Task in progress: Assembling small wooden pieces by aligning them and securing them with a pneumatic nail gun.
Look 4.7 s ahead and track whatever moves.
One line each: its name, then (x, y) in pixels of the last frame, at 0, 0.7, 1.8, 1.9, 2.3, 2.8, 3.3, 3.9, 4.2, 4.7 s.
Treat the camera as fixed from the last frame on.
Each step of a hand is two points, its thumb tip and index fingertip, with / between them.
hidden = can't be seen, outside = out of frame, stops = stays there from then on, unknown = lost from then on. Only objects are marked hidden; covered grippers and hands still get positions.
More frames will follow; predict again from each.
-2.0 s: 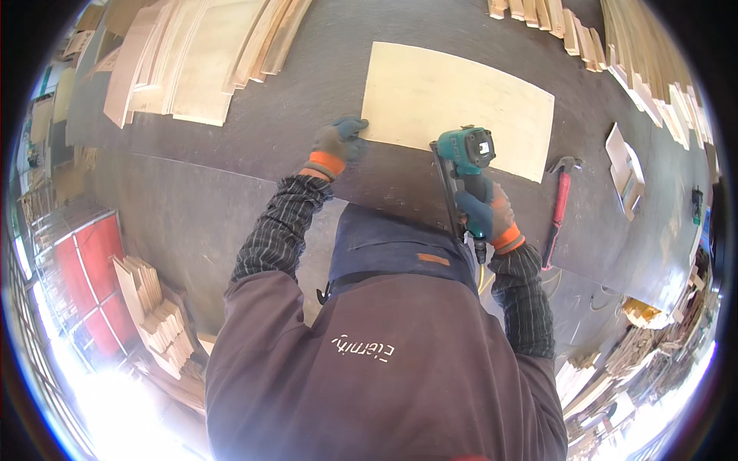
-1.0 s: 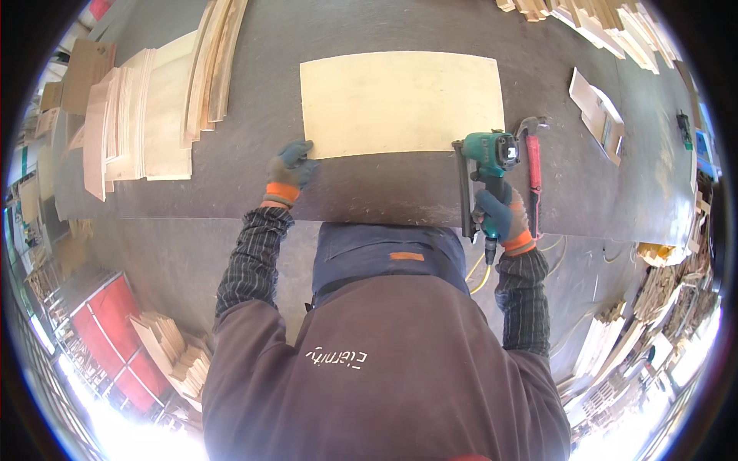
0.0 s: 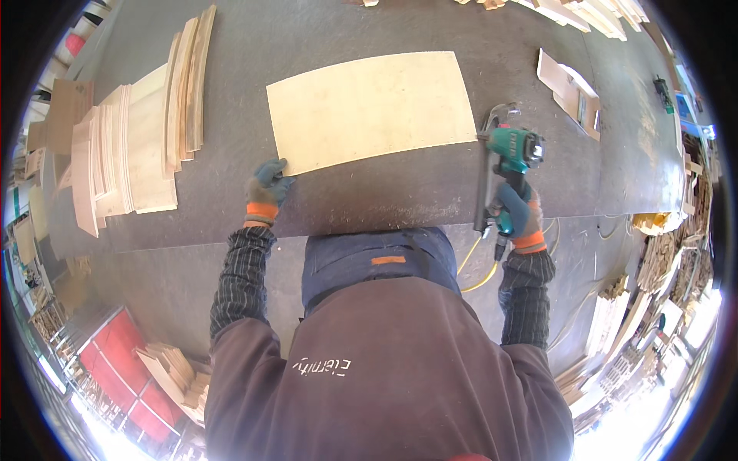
rectangular plywood panel: (372, 108) (372, 108) (372, 108) (372, 108) (372, 108) (372, 108) (372, 108) (372, 108) (372, 108) (411, 92)
teal pneumatic nail gun: (511, 168) (542, 160) (549, 169) (549, 169) (549, 169) (539, 170) (556, 160) (456, 187) (433, 188) (453, 194)
short wooden block: hidden outside outside outside outside (384, 24) (300, 134) (364, 227) (359, 234) (327, 147)
left hand: (293, 177)/(287, 163) (304, 181)/(298, 165) outside outside outside (348, 38)/(378, 26) (295, 142)/(293, 126) (343, 207)/(363, 190) (357, 221)/(383, 196) (324, 125)/(322, 125)
right hand: (502, 185)/(500, 178) (548, 184)/(547, 186) (508, 185)/(534, 173) (508, 186)/(534, 174) (514, 186)/(535, 174) (541, 203)/(547, 201) (552, 177)/(553, 171) (467, 200)/(466, 172) (450, 207)/(454, 171) (387, 164)/(375, 123)

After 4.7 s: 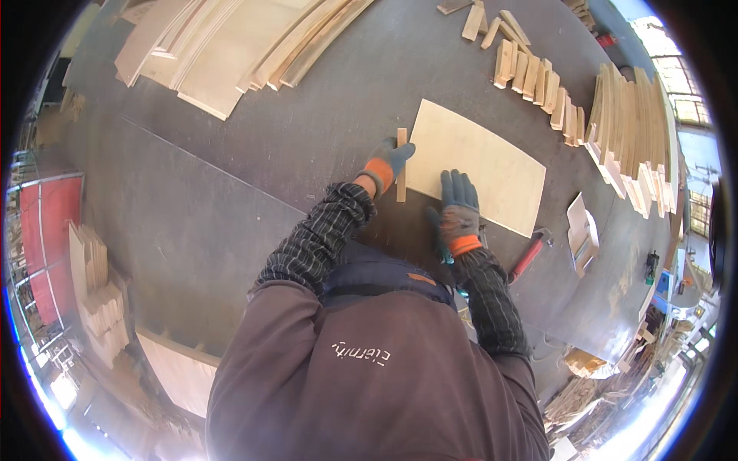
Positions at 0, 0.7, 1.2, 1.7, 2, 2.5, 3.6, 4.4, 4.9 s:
rectangular plywood panel: (477, 165) (480, 171) (476, 178) (473, 176) (471, 178) (472, 178) (467, 181) (473, 175) (475, 177)
teal pneumatic nail gun: (445, 244) (445, 244) (445, 244) (445, 244) (445, 244) (445, 244) (464, 260) (504, 240) (497, 237)
short wooden block: (401, 165) (434, 174) (426, 183) (426, 181) (424, 183) (426, 185) (412, 179) (419, 188) (421, 190)
left hand: (413, 147)/(403, 144) (440, 134)/(453, 145) (435, 144)/(448, 159) (434, 141)/(444, 151) (434, 145)/(443, 153) (438, 148)/(446, 154) (437, 147)/(436, 150) (440, 156)/(440, 165) (442, 158)/(442, 171)
right hand: (435, 208)/(450, 173) (464, 218)/(474, 188) (455, 226)/(467, 195) (457, 223)/(465, 191) unknown

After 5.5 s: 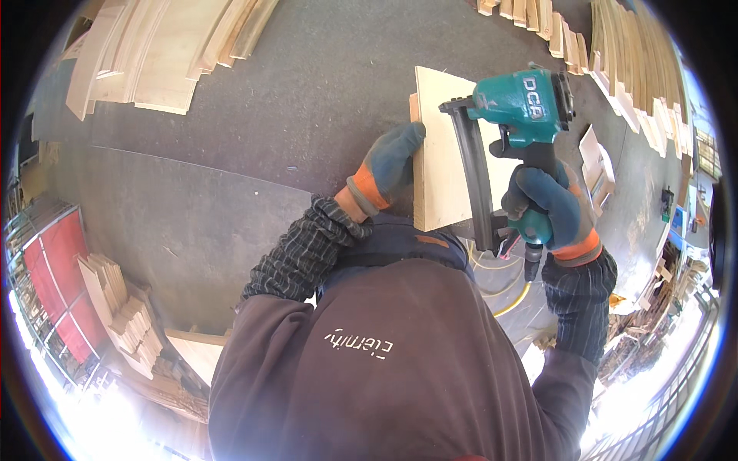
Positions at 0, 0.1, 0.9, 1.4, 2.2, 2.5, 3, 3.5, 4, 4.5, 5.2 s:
rectangular plywood panel: (452, 156) (448, 154) (438, 119) (483, 109) (479, 120) (480, 124) (481, 127) (472, 135) (460, 137) (465, 136) (475, 165)
teal pneumatic nail gun: (519, 133) (512, 127) (478, 105) (429, 95) (427, 134) (430, 140) (552, 225) (553, 220) hidden hidden (564, 226)
short wooden block: (417, 161) (419, 160) (388, 105) hidden hidden hidden hidden hidden hidden hidden hidden
short wooden block: hidden hidden hidden hidden hidden hidden (567, 48) (567, 48) (567, 48) (572, 52) (567, 178)
left hand: (416, 122)/(439, 133) (421, 125)/(441, 134) (403, 117)/(391, 105) (398, 161)/(382, 132) (397, 160)/(383, 132) (395, 160)/(383, 133) (467, 139)/(466, 106) (490, 91)/(476, 85) (472, 93)/(452, 95) (474, 96)/(454, 99) (485, 103)/(461, 109)
right hand: (529, 176)/(516, 168) (523, 170)/(509, 159) (482, 130)/(473, 126) (435, 117)/(435, 121) (432, 158)/(428, 151) (437, 168)/(432, 160) (538, 240)/(543, 225) (541, 237)/(547, 232) (569, 96)/(584, 90) (560, 69)/(561, 66) (562, 215)/(551, 192)

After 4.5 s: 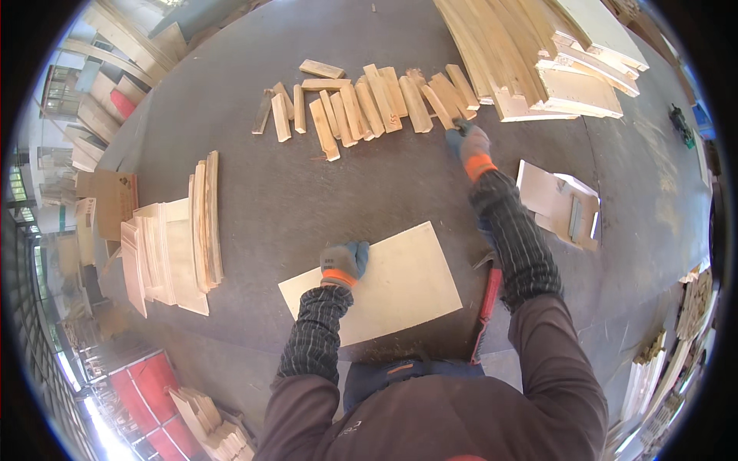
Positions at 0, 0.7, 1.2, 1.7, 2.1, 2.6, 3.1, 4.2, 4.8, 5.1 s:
rectangular plywood panel: (376, 284) (384, 310) (377, 324) (388, 349) (388, 346) (393, 350) (390, 346) stops
short wooden block: (449, 99) (476, 279) (450, 333) (448, 331) (447, 340) (446, 340) (446, 342) (447, 337) (449, 327) (450, 326)
left hand: (366, 245)/(356, 255) (355, 262)/(348, 273) (334, 281)/(326, 293) (401, 305)/(395, 285) (451, 294)/(433, 278) (454, 307)/(434, 298) (453, 309)/(433, 299) (454, 319)/(439, 314) (437, 318)/(439, 302) (438, 323)/(438, 305)
right hand: (449, 133)/(452, 124) (489, 317)/(475, 295) (459, 374)/(451, 340) (456, 370)/(446, 345) (452, 373)/(447, 362) (440, 379)/(440, 373) (450, 370)/(435, 363) (439, 368)/(454, 341) stops

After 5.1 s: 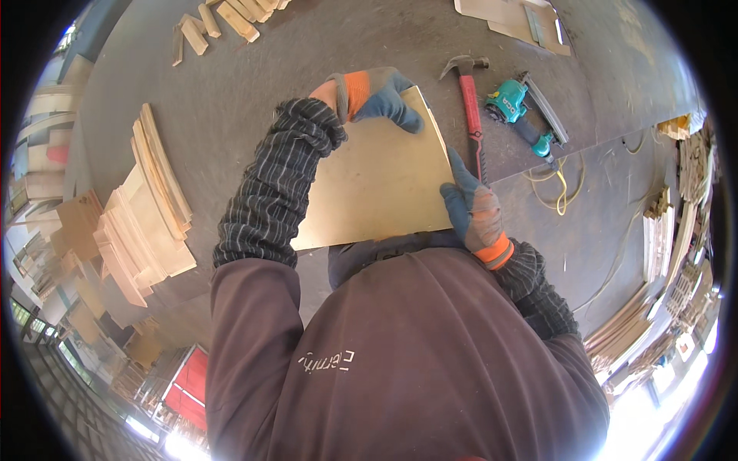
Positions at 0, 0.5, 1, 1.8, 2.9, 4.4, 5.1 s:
rectangular plywood panel: (375, 180) (373, 180) (376, 179) (356, 157) (369, 158) (378, 157) (364, 157)
teal pneumatic nail gun: (520, 113) (520, 113) (520, 113) (522, 112) (460, 137) (456, 148) (452, 153)
left hand: (420, 128)/(414, 115) (416, 123)/(412, 112) (416, 123)/(415, 109) (381, 90)/(371, 87) (387, 92)/(377, 87) (391, 93)/(376, 86) (373, 91)/(368, 78)
right hand: (447, 190)/(451, 150) (448, 187)/(453, 148) (465, 175)/(432, 171) (525, 128)/(531, 103) (458, 154)/(457, 146) (450, 162)/(449, 156) (454, 169)/(452, 162)

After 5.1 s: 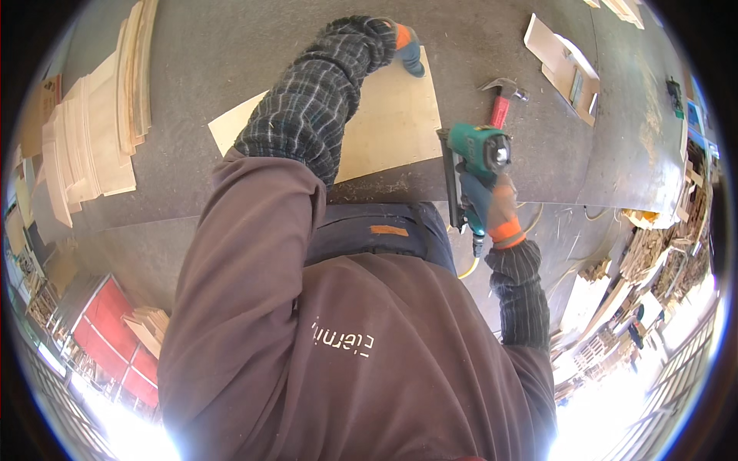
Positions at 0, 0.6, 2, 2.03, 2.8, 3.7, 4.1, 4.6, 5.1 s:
rectangular plywood panel: (363, 124) (329, 120) (345, 126) (345, 126) (345, 126) (345, 126) (342, 138) (347, 150) (344, 154)
teal pneumatic nail gun: (477, 165) (549, 154) stops
long wooden strip: hidden (151, 49) (151, 49) (151, 49) (160, 44) (297, 50) (318, 77) (323, 87) (323, 89)
left hand: (416, 69)/(414, 55) (458, 90)/(446, 79) (173, 104)/(162, 101) (174, 103)/(163, 100) (181, 96)/(169, 100) (218, 100)/(215, 82) (225, 99)/(230, 83) (232, 124)/(232, 110) (231, 123)/(225, 118)
right hand: (471, 180)/(469, 172) (548, 161)/(556, 152) (465, 166)/(479, 145) (463, 166)/(477, 144) (462, 170)/(475, 149) (480, 115)/(497, 94) (446, 83)/(463, 68) (447, 100)/(458, 87) (443, 102)/(453, 96)

